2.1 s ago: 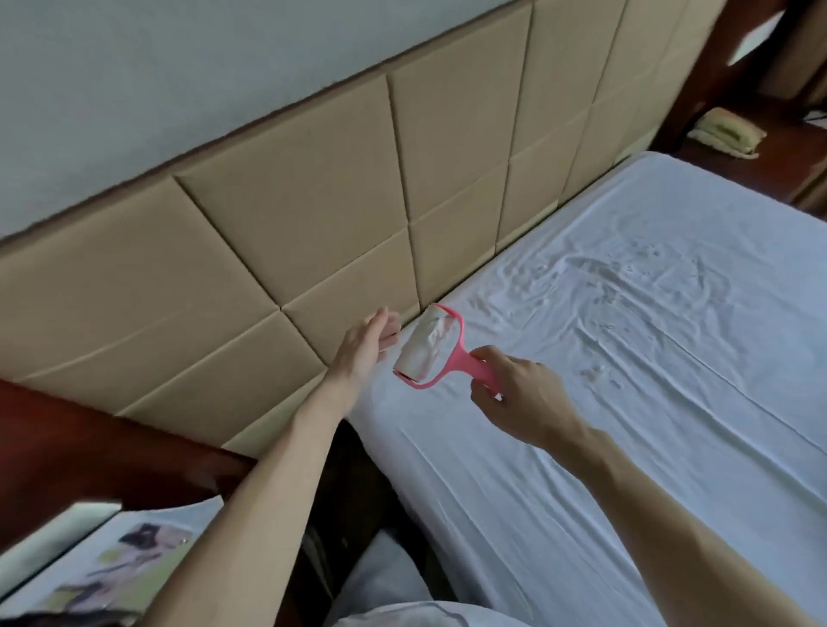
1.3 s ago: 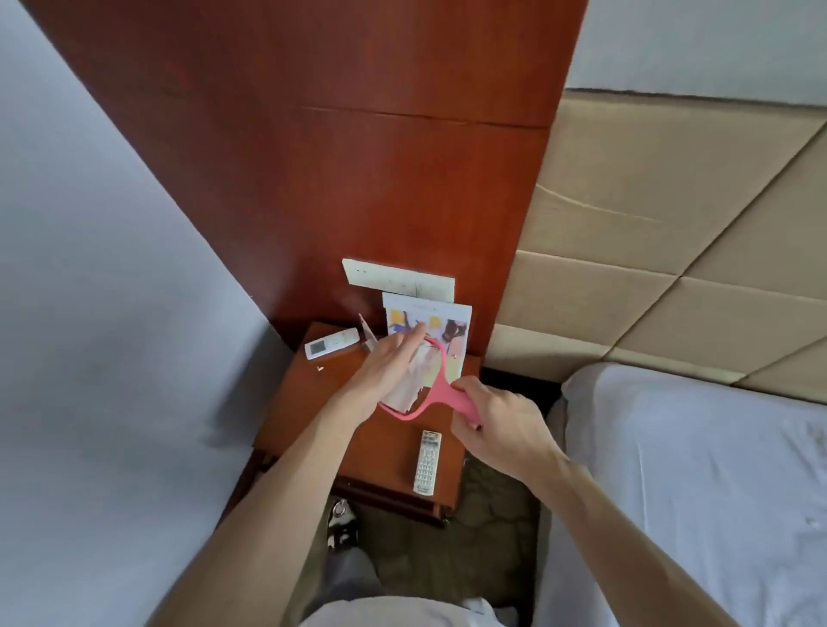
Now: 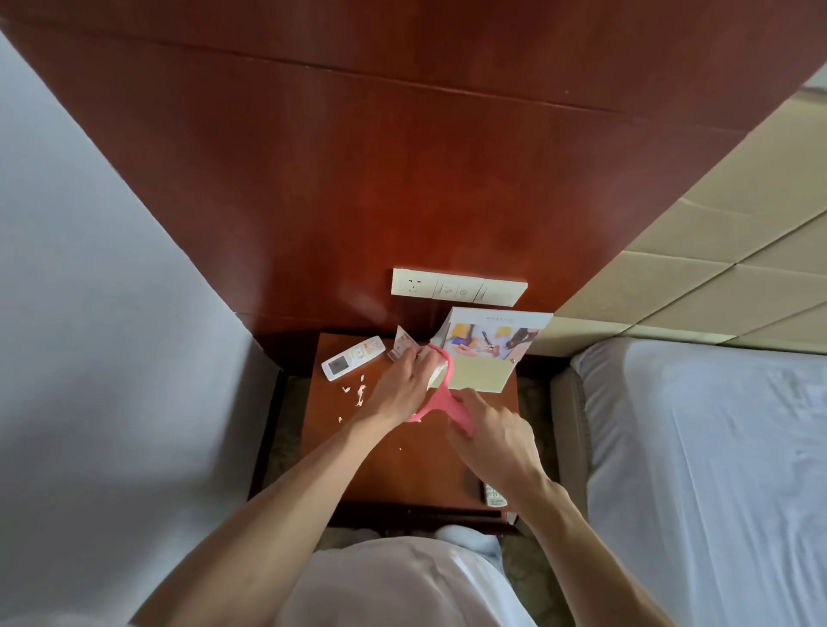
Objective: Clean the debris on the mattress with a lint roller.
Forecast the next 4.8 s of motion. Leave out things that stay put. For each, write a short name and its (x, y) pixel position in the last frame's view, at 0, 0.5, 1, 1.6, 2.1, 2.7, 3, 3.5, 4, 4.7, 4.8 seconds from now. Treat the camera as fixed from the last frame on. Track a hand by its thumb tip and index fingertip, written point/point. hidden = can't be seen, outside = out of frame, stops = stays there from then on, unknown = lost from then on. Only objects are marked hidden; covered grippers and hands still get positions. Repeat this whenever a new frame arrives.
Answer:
pink lint roller: (438, 388) (446, 394) (447, 404) (462, 408) (464, 414) (437, 436) (451, 428) (445, 433) (452, 426) (480, 419) (484, 421)
left hand: (435, 351)/(437, 365) (411, 370)/(415, 385) (451, 372)/(446, 385) (437, 376)/(443, 382) (439, 380)/(439, 403) (435, 380)/(426, 402) (458, 386)/(447, 393) (433, 385)/(425, 412) (453, 390)/(448, 407) (437, 383)/(434, 403) (457, 377)/(458, 395)
right hand: (455, 414)/(454, 396) (472, 421)/(473, 402) (465, 426)/(465, 412) (483, 433)/(485, 416) (489, 445)/(489, 426) (468, 461)/(467, 440) (472, 448)/(472, 432) (474, 451)/(472, 431) (479, 443)/(477, 427) (503, 442)/(507, 425) (508, 445)/(511, 428)

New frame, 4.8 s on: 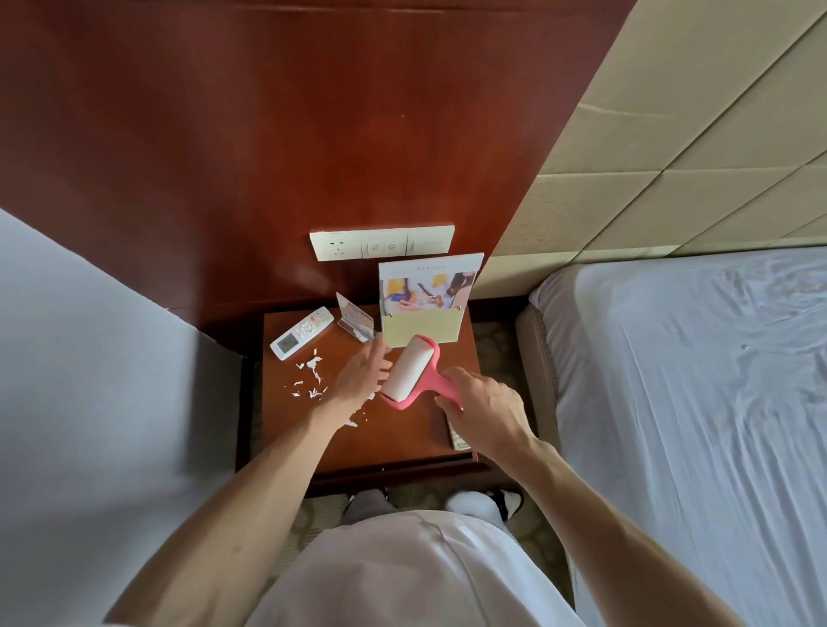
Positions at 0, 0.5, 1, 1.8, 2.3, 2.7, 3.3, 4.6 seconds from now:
pink lint roller: (416, 374) (446, 365) (580, 359) outside outside (795, 413) outside outside
left hand: (386, 334)/(396, 352) (401, 333)/(406, 352) (473, 354)/(475, 376) (796, 389)/(757, 394) (808, 326)/(779, 331) (790, 337)/(771, 337) (807, 321)/(805, 311) (803, 317)/(815, 301)
right hand: (442, 392)/(445, 375) (473, 385)/(473, 369) (594, 389)/(600, 385) outside outside (797, 416)/(777, 427) outside/(808, 403) outside

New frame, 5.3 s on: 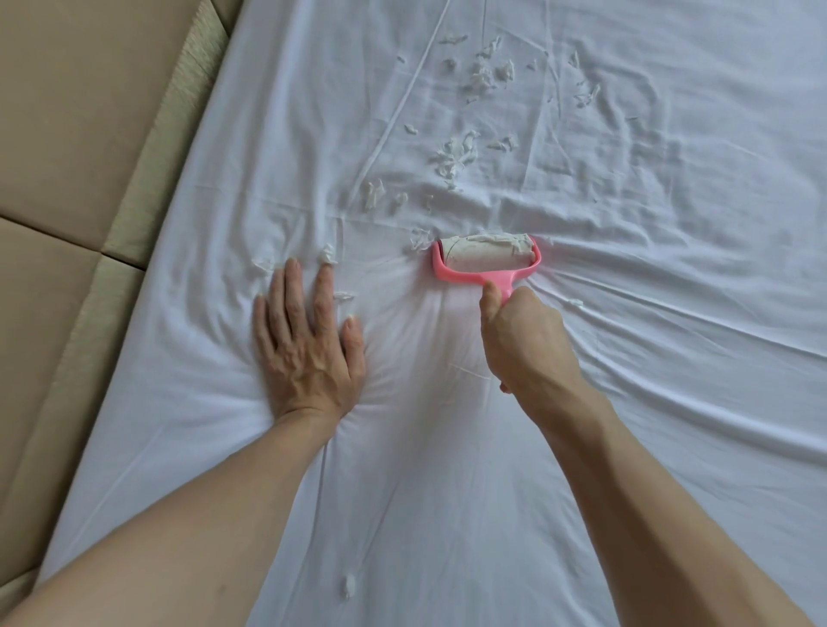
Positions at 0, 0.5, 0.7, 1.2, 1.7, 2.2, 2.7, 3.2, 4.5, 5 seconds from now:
pink lint roller: (487, 260) (486, 240) (484, 234) (482, 213) (478, 183) (474, 160) (469, 137) (466, 95) hidden hidden
right hand: (487, 278)/(500, 314) (485, 258)/(497, 298) (484, 252)/(495, 292) (479, 231)/(495, 270) (477, 201)/(490, 243) (473, 178)/(493, 204) (470, 151)/(487, 184) (475, 112)/(481, 155) unknown

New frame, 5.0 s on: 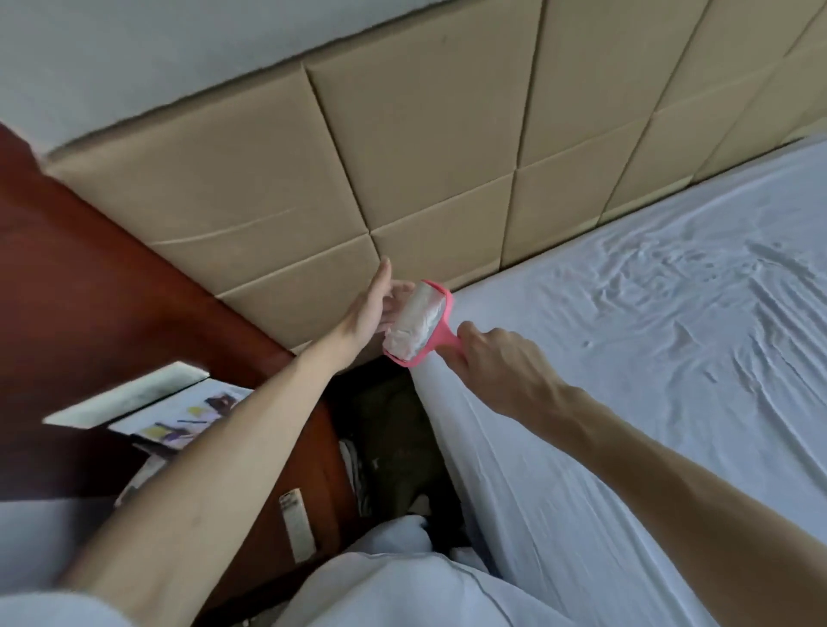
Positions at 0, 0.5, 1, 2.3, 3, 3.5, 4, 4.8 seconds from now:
pink lint roller: (421, 324) (241, 413) (100, 474) (21, 556) (72, 531) (97, 535) (80, 546) (79, 548)
left hand: (387, 256)/(418, 293) (226, 357)/(267, 384) (112, 418)/(150, 425) (39, 485)/(74, 506) (86, 470)/(126, 477) (119, 478)/(130, 503) (154, 496)/(156, 487) (107, 480)/(124, 502)
right hand: (442, 341)/(479, 349) (262, 422)/(297, 420) (108, 488)/(160, 464) (20, 570)/(65, 555) (71, 546)/(111, 540) (93, 551)/(135, 544) (83, 558)/(119, 555) (80, 565)/(119, 558)

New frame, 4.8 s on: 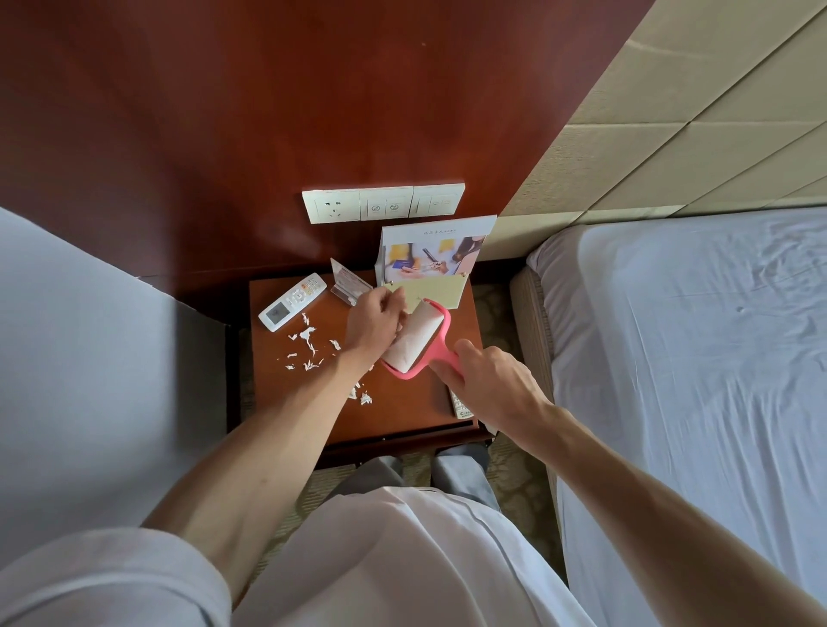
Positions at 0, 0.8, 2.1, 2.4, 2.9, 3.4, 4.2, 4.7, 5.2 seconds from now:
pink lint roller: (420, 341) (428, 337) (445, 340) (441, 336) (443, 339) (453, 338) (435, 346) (434, 347) (427, 343)
left hand: (402, 284)/(404, 313) (415, 286)/(420, 317) (411, 302)/(417, 340) (414, 316)/(394, 352) (442, 324)/(425, 344) (387, 305)/(366, 339) (446, 314)/(438, 334) (442, 305)/(430, 317) (429, 293)/(421, 319)
right hand: (436, 357)/(464, 362) (443, 355)/(472, 360) (457, 357)/(485, 371) (453, 351)/(484, 373) (453, 358)/(482, 371) (467, 356)/(495, 368) (447, 364)/(477, 374) (444, 358)/(474, 364) (440, 360)/(471, 368)

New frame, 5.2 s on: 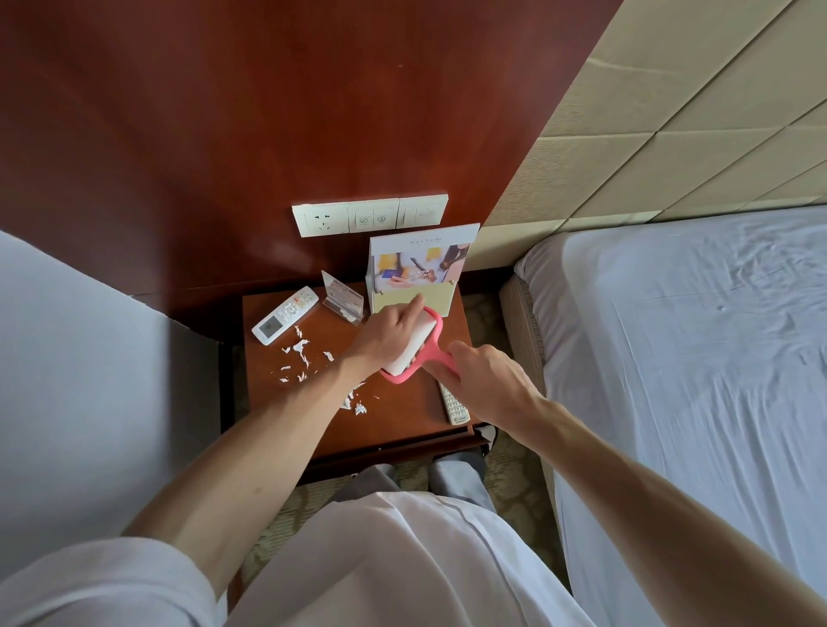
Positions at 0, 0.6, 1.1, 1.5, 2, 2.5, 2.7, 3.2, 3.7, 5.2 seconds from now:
pink lint roller: (416, 345) (412, 353) (494, 348) (649, 351) outside outside (802, 330) (736, 303) (752, 287) outside
left hand: (417, 298)/(411, 325) (408, 305)/(406, 300) (459, 304)/(442, 314) (598, 308)/(572, 317) (794, 332)/(754, 337) (806, 287)/(775, 290) (782, 261)/(749, 264) (731, 257)/(711, 257) (760, 246)/(752, 240) (753, 245)/(758, 236)
right hand: (429, 360)/(459, 367) (428, 365)/(458, 369) (508, 362)/(530, 372) (662, 367)/(665, 389) outside outside (785, 339)/(786, 350) (718, 309)/(719, 309) (734, 291)/(732, 291) (825, 275)/(814, 284)

